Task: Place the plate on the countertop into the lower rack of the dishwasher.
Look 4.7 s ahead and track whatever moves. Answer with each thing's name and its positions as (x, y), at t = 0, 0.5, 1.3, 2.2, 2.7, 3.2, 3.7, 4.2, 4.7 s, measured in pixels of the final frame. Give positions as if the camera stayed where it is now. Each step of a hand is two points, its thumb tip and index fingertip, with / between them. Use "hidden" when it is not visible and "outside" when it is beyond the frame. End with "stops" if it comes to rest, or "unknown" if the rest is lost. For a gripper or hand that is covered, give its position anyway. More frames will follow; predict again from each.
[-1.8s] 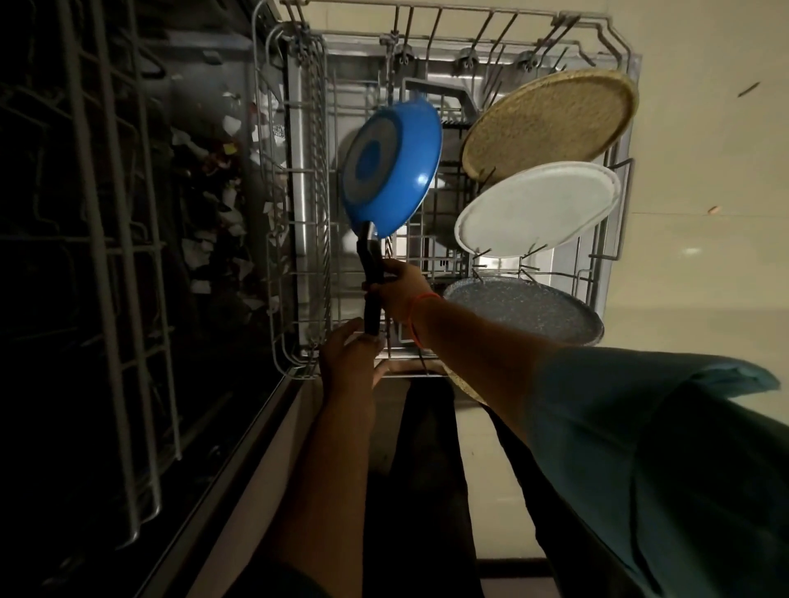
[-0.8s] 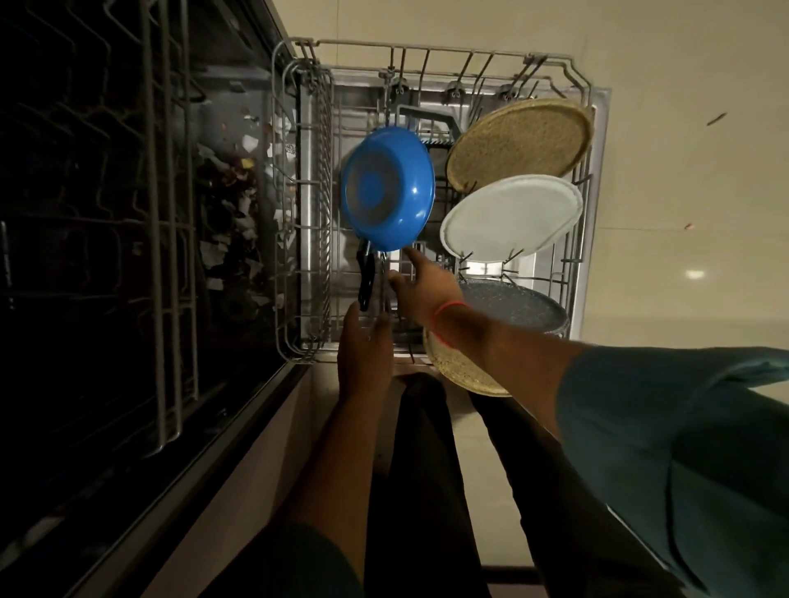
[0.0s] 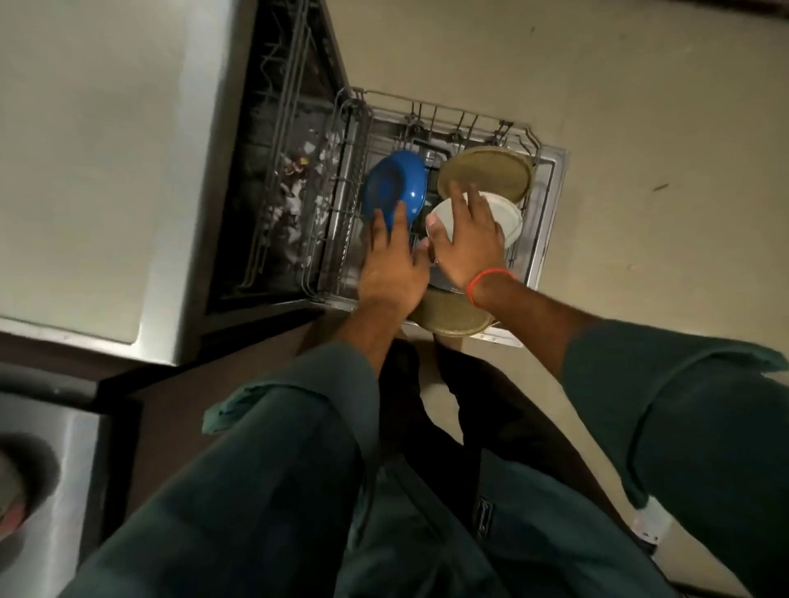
left hand: (424, 237)/(397, 201) (432, 242)/(392, 181) (333, 320)/(265, 270) (480, 374)/(411, 352) (649, 379)/(571, 355) (604, 339)/(538, 330) (581, 316)/(521, 323) (606, 229)/(552, 254) (532, 259)/(517, 279)
right hand: (434, 214)/(455, 183) (461, 211)/(481, 159) (376, 280)/(378, 204) (600, 299)/(552, 227) outside/(704, 187) (707, 205)/(662, 166) (633, 163)/(592, 142) (588, 120)/(564, 135) (559, 151)/(558, 165)

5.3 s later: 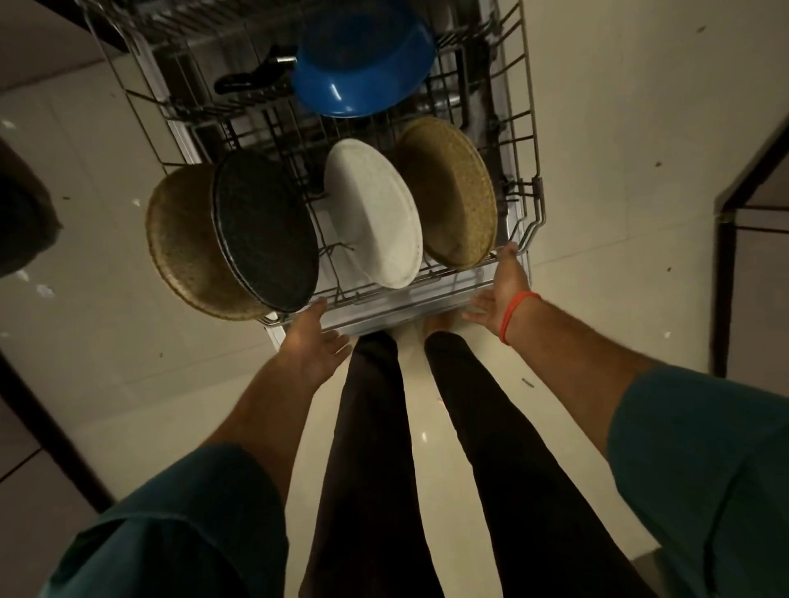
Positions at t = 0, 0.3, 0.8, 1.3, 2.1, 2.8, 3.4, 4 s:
lower wire dishwasher rack: (339, 142) (340, 140) (306, 19) outside outside outside stops
left hand: (329, 299)/(323, 319) (329, 287)/(336, 297) (294, 190)/(311, 201) (257, 54)/(262, 65) outside outside outside outside
right hand: (507, 241)/(488, 266) (522, 219)/(488, 252) (524, 96)/(471, 148) outside/(455, 3) outside outside outside outside

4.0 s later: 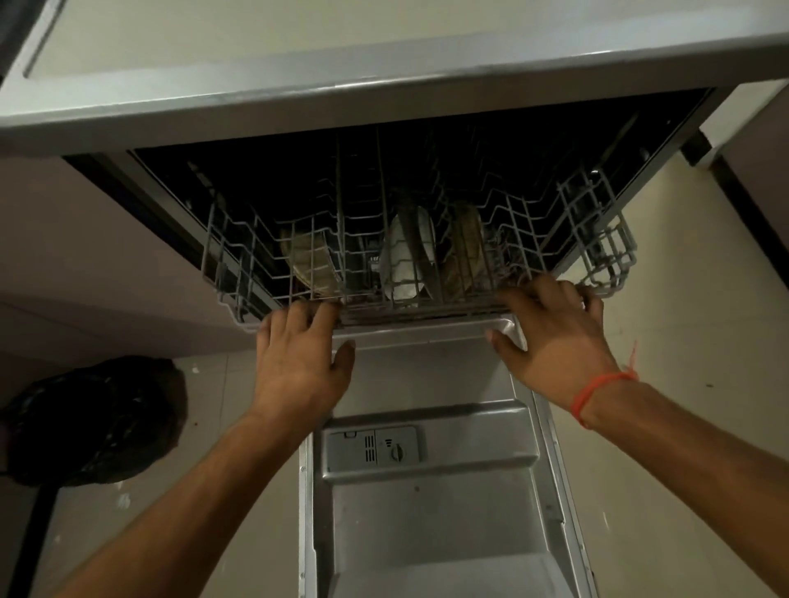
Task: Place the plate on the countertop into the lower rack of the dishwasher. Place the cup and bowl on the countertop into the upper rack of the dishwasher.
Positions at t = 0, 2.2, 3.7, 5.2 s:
upper wire dishwasher rack: (413, 240) hidden (416, 374) (416, 374)

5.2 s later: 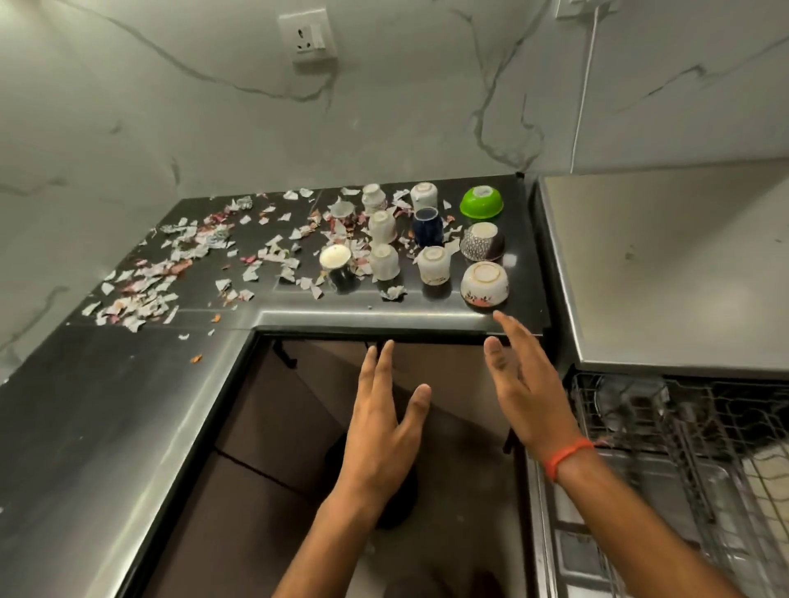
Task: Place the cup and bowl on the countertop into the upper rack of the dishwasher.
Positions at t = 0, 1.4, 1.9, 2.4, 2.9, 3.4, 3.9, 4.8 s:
small white cup: (383, 260) (383, 260) (387, 256) (386, 254) (421, 251) (501, 369) (696, 491) (698, 524)
small white cup: (433, 264) (433, 264) (430, 260) (431, 249) (467, 279) (566, 386) (749, 581) outside
left hand: (427, 384)/(390, 332) (403, 254)/(402, 230) (399, 266)/(399, 243) (399, 269)/(398, 240) (436, 272)/(431, 236) (502, 409)/(527, 362) (689, 524)/(729, 489) (675, 537)/(716, 527)
right hand: (491, 338)/(494, 307) (430, 252)/(448, 225) (412, 271)/(428, 245) (416, 259)/(430, 229) (445, 287)/(467, 255) (537, 382)/(575, 358) (725, 546)/(756, 562) outside

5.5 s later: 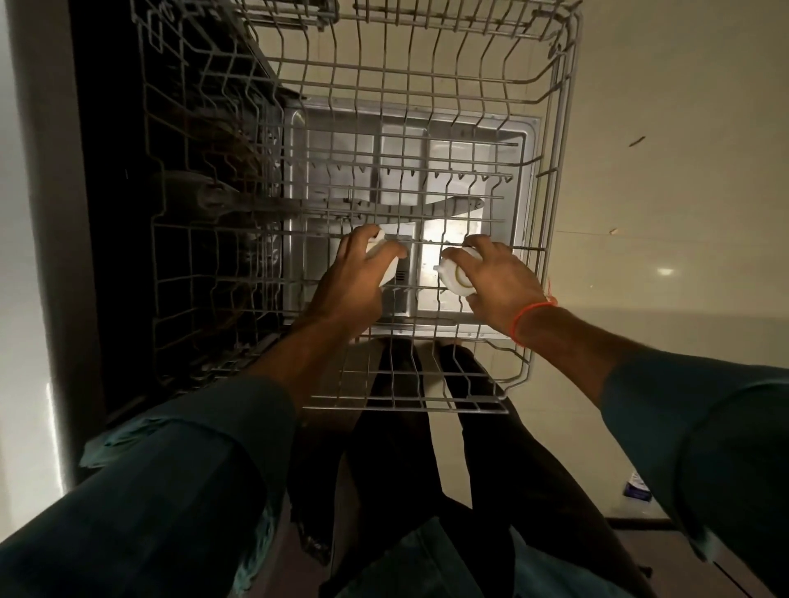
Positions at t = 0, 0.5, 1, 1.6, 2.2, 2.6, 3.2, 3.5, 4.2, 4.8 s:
small white cup: (460, 270) (458, 271) (454, 267) (447, 296) stops
left hand: (363, 288)/(400, 250) (363, 287)/(394, 256) (381, 324)/(388, 265) (415, 397)/(398, 330) outside unknown
right hand: (478, 306)/(450, 253) (473, 304)/(451, 252) (468, 313)/(450, 240) (490, 353)/(505, 267) outside/(423, 502) unknown

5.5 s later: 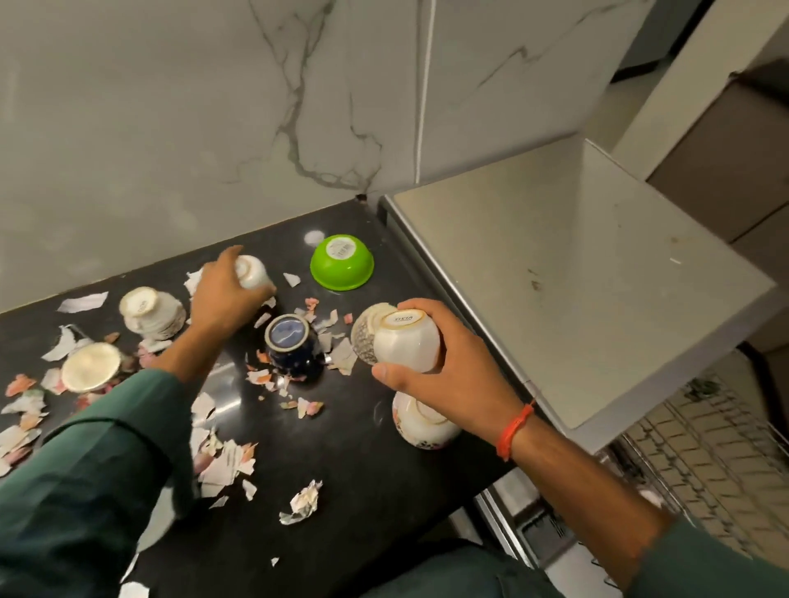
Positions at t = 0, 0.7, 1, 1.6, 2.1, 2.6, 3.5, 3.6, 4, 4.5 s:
small white cup: (407, 342) (689, 484) (777, 579) (754, 597) outside (662, 594) outside outside outside outside
small white cup: (250, 275) (577, 358) (787, 493) (747, 508) (638, 463) (623, 466) (618, 466) (617, 465) (624, 464) (625, 463)
left hand: (278, 290)/(243, 251) (605, 391)/(576, 306) outside/(781, 442) (755, 536)/(752, 483) (633, 483)/(638, 454) (602, 477)/(631, 465) (594, 476)/(620, 471) (595, 477)/(621, 471) (597, 487)/(627, 469) (605, 502)/(628, 468)
right hand: (377, 372)/(396, 313) (763, 513)/(711, 464) outside outside (734, 581)/outside (691, 571)/(697, 587) outside outside outside/(690, 593) outside

